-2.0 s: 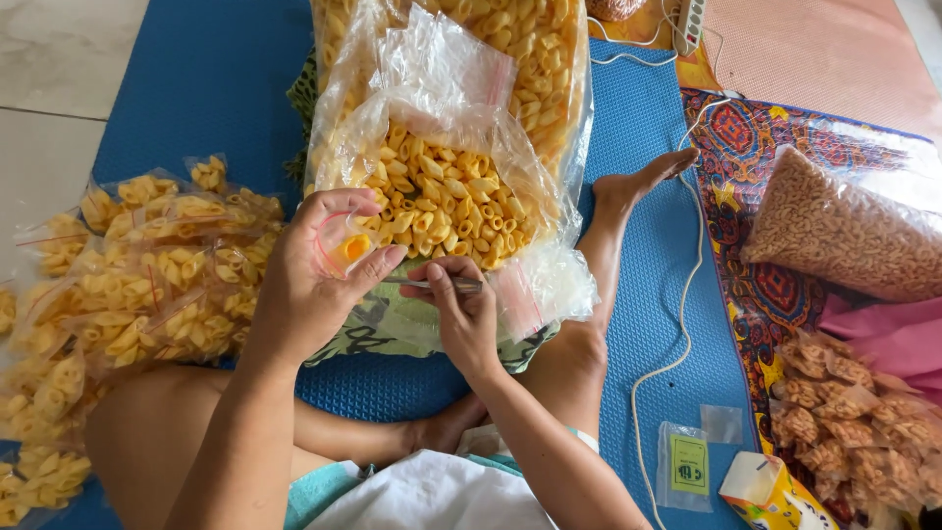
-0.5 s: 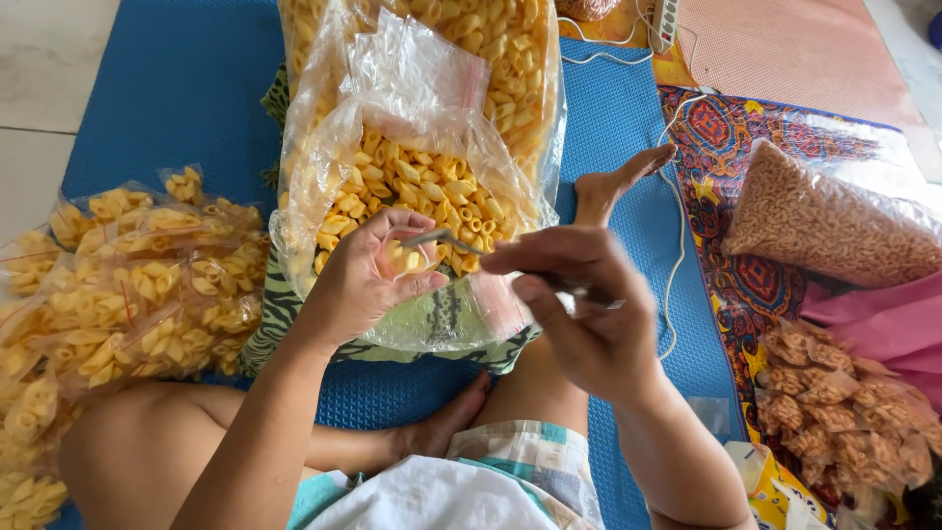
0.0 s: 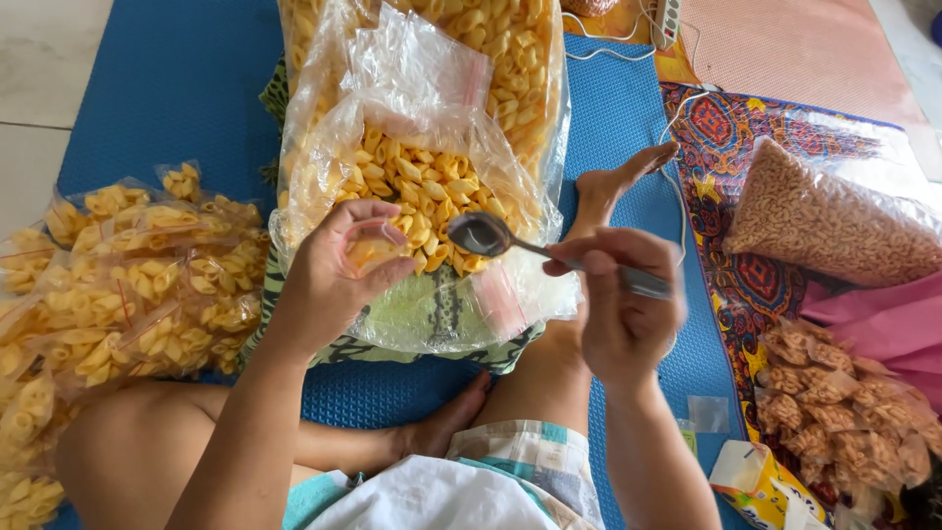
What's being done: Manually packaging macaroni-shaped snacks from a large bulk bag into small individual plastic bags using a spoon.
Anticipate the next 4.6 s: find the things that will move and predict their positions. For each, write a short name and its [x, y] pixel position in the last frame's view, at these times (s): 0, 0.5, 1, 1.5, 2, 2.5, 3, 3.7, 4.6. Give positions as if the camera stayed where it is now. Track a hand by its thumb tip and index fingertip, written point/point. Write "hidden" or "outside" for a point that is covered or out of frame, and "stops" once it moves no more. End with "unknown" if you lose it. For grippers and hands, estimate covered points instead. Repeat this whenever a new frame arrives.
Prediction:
metal spoon: [556, 256] [482, 281] [430, 307] [550, 261] [512, 268] [526, 281] [475, 275] [527, 250] [485, 257]
small clear zip bag: [374, 249] [372, 240] [360, 239] [379, 247] [399, 250] [372, 248] [374, 254] [404, 256] [426, 259]
left hand: [415, 266]/[396, 215] [415, 257]/[391, 205] [402, 247]/[378, 201] [425, 266]/[396, 210] [437, 275]/[419, 215] [414, 255]/[393, 206] [419, 279]/[391, 210] [438, 279]/[416, 218] [452, 287]/[459, 230]
right hand: [597, 257]/[592, 237] [516, 271]/[514, 257] [472, 292]/[466, 285] [609, 252]/[605, 239] [542, 301]/[547, 270] [566, 279]/[567, 258] [505, 267]/[500, 257] [588, 232]/[580, 220] [485, 266]/[487, 238]

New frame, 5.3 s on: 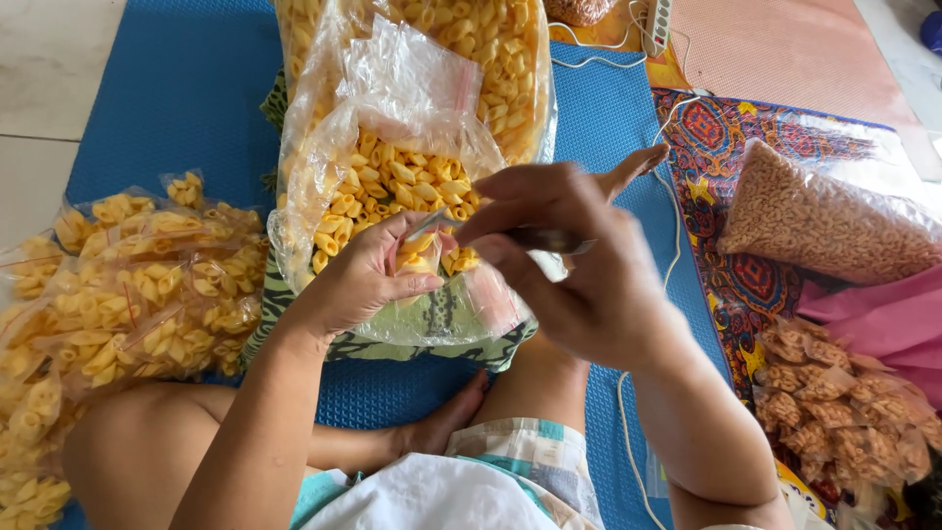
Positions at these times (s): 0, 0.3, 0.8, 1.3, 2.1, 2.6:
metal spoon: [478, 228] [483, 234] [488, 310] [492, 352] stops
small clear zip bag: [418, 258] [413, 269] [419, 288] [437, 309] [451, 304] [456, 311]
left hand: [433, 288]/[451, 228] [426, 283]/[447, 228] [412, 274]/[449, 228] [438, 288]/[462, 240] [455, 322]/[445, 279] [449, 316]/[443, 303]
right hand: [490, 248]/[493, 187] [487, 250]/[493, 187] [587, 267]/[587, 238] [466, 318]/[459, 297] [432, 328]/[456, 331] [434, 336]/[450, 292]

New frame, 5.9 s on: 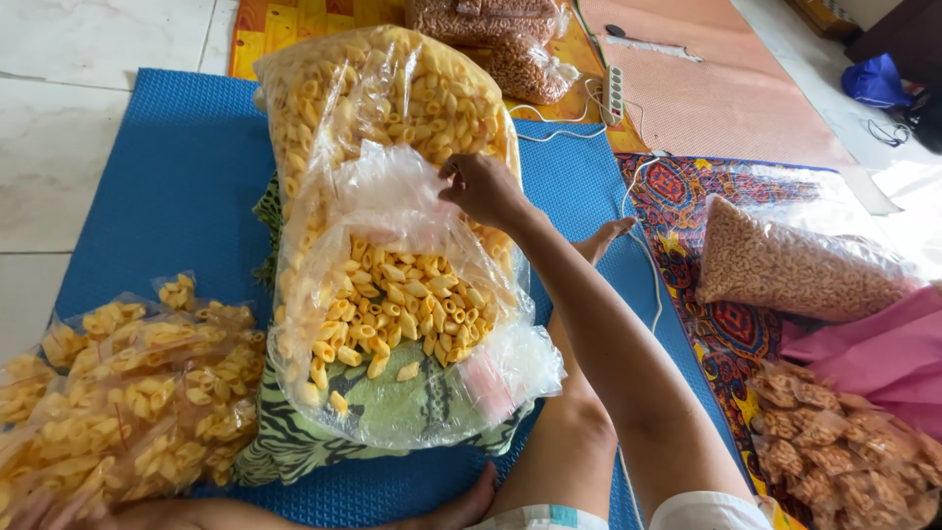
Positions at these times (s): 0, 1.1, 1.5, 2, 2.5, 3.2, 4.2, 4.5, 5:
metal spoon: hidden [589, 319] [560, 356] [525, 401] [491, 444] [503, 434] [484, 359] [451, 357] [457, 352]
small clear zip bag: [428, 188] [455, 325] [456, 413] [455, 370] [416, 408] [416, 448] [314, 383] [311, 385] [335, 379]
right hand: [441, 197]/[444, 183] [468, 325]/[469, 312] [495, 410]/[484, 395] [485, 391]/[492, 363] [470, 430]/[451, 406] [449, 476]/[447, 467] [524, 331]/[506, 341] [485, 338]/[472, 345] [508, 335]/[487, 342]

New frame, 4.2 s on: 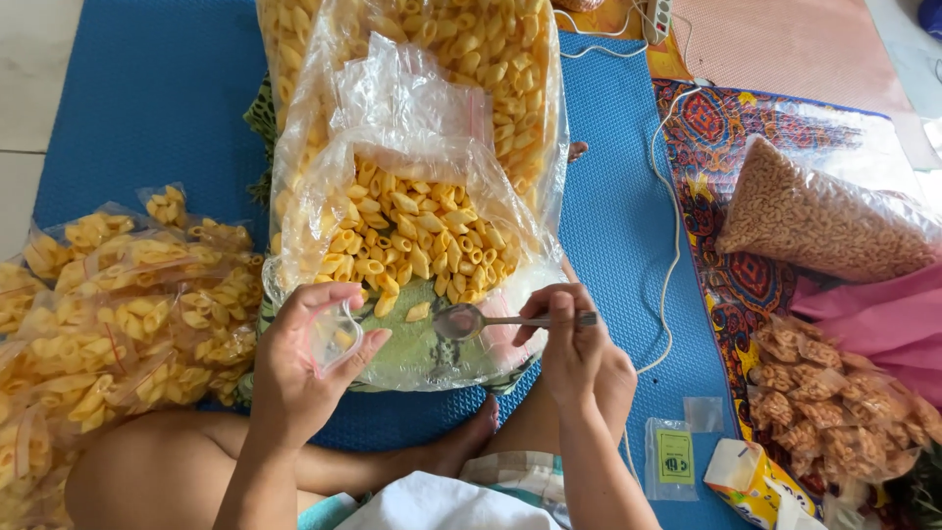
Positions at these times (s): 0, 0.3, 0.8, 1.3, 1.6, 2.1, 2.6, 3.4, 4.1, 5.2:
metal spoon: [515, 321] [478, 315] [486, 310] [495, 333] [464, 356] [458, 324] [421, 347] [490, 337] [504, 379] [443, 312]
small clear zip bag: [337, 336] [334, 339] [358, 333] [407, 323] [392, 319] [337, 314] [342, 316] [394, 315] [415, 330] [327, 321]
left hand: [385, 343]/[357, 295] [384, 340]/[354, 295] [404, 343]/[374, 291] [435, 336]/[417, 281] [433, 327]/[406, 279] [390, 314]/[355, 271] [390, 322]/[364, 280] [435, 333]/[415, 276] [441, 360]/[436, 294] [376, 318]/[343, 274]
right hand: [563, 296]/[541, 304] [517, 298]/[500, 304] [543, 298]/[518, 303] [522, 331]/[506, 338] [477, 381]/[464, 371] [488, 334]/[471, 330] [458, 336]/[446, 333] [506, 380]/[510, 358] [519, 403]/[533, 373] [467, 319]/[457, 305]

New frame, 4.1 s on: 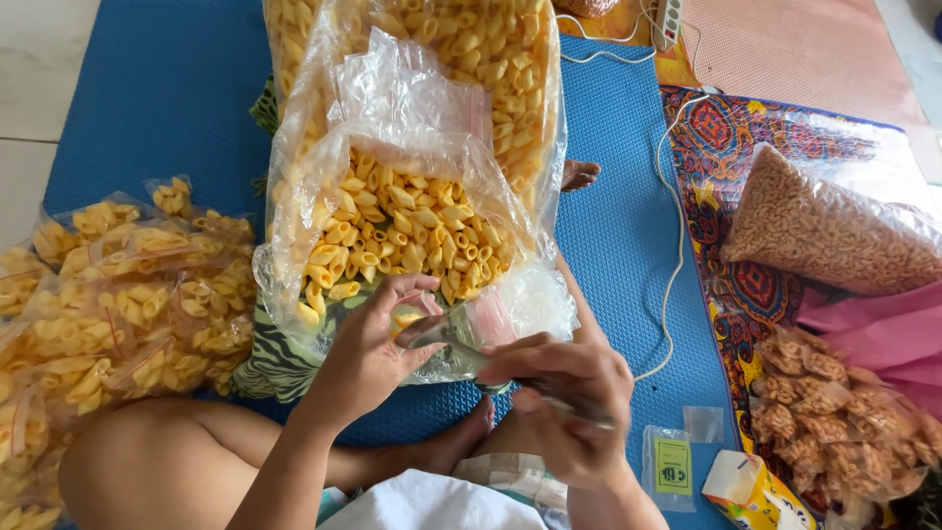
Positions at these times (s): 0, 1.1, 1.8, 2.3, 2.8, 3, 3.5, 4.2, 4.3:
metal spoon: [497, 367] [442, 304] [459, 297] [486, 323] [476, 310] [458, 297] [471, 293] [497, 329] [468, 337]
small clear zip bag: [414, 321] [328, 308] [344, 310] [395, 303] [343, 295] [347, 300] [353, 302] [385, 307] [388, 305]
left hand: [439, 351]/[436, 285] [375, 306]/[345, 263] [387, 311]/[365, 269] [427, 319]/[401, 275] [390, 299]/[361, 258] [395, 306]/[365, 262] [396, 309]/[368, 268] [421, 325]/[408, 272] [422, 327]/[413, 272]
right hand: [512, 391]/[526, 361] [466, 311]/[456, 297] [510, 301]/[503, 293] [531, 354]/[529, 336] [496, 324]/[492, 309] [486, 309]/[474, 297] [523, 298]/[513, 293] [546, 370]/[543, 346] [514, 377]/[510, 348]

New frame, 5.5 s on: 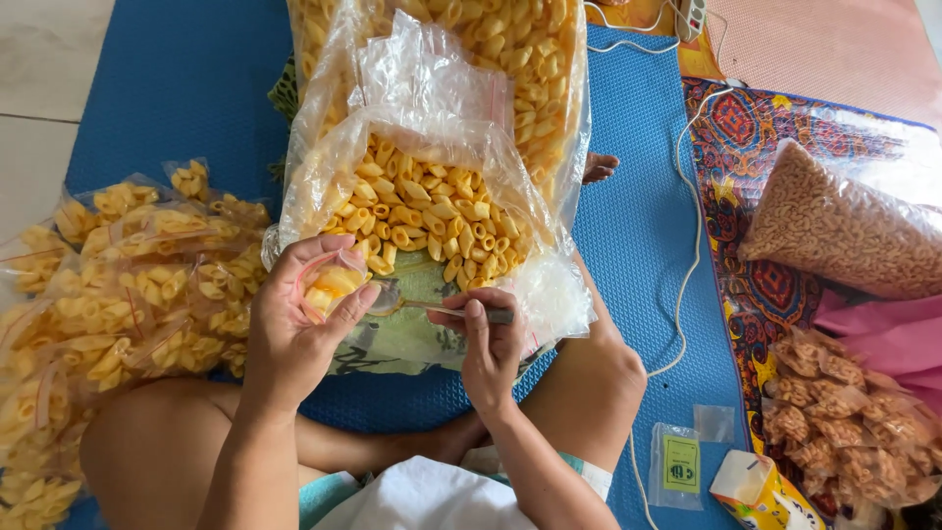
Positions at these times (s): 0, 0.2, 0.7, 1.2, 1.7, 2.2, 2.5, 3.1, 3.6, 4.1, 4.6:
metal spoon: [436, 308] [426, 297] [522, 302] [524, 330] [505, 299] [424, 324] [418, 318] [432, 300] [532, 287] [519, 310] [504, 340]
small clear zip bag: [333, 287] [331, 287] [380, 296] [398, 290] [338, 276] [330, 280] [327, 282] [342, 291] [380, 289] [413, 275] [419, 289]
left hand: [381, 294]/[354, 243] [380, 295]/[352, 244] [424, 309]/[400, 251] [431, 311]/[414, 249] [385, 281]/[355, 224] [381, 288]/[347, 231] [378, 292]/[344, 235] [392, 300]/[361, 244] [424, 302]/[397, 243] [446, 299]/[433, 234] [445, 317]/[447, 240]
right hand: [481, 303]/[471, 293] [469, 296]/[457, 291] [592, 321]/[583, 308] [563, 392]/[546, 358] [542, 325]/[538, 304] [464, 324]/[444, 314] [469, 308]/[449, 305] [478, 294]/[459, 290] [602, 300]/[582, 285] [564, 369]/[568, 334] [535, 383]/[544, 354]

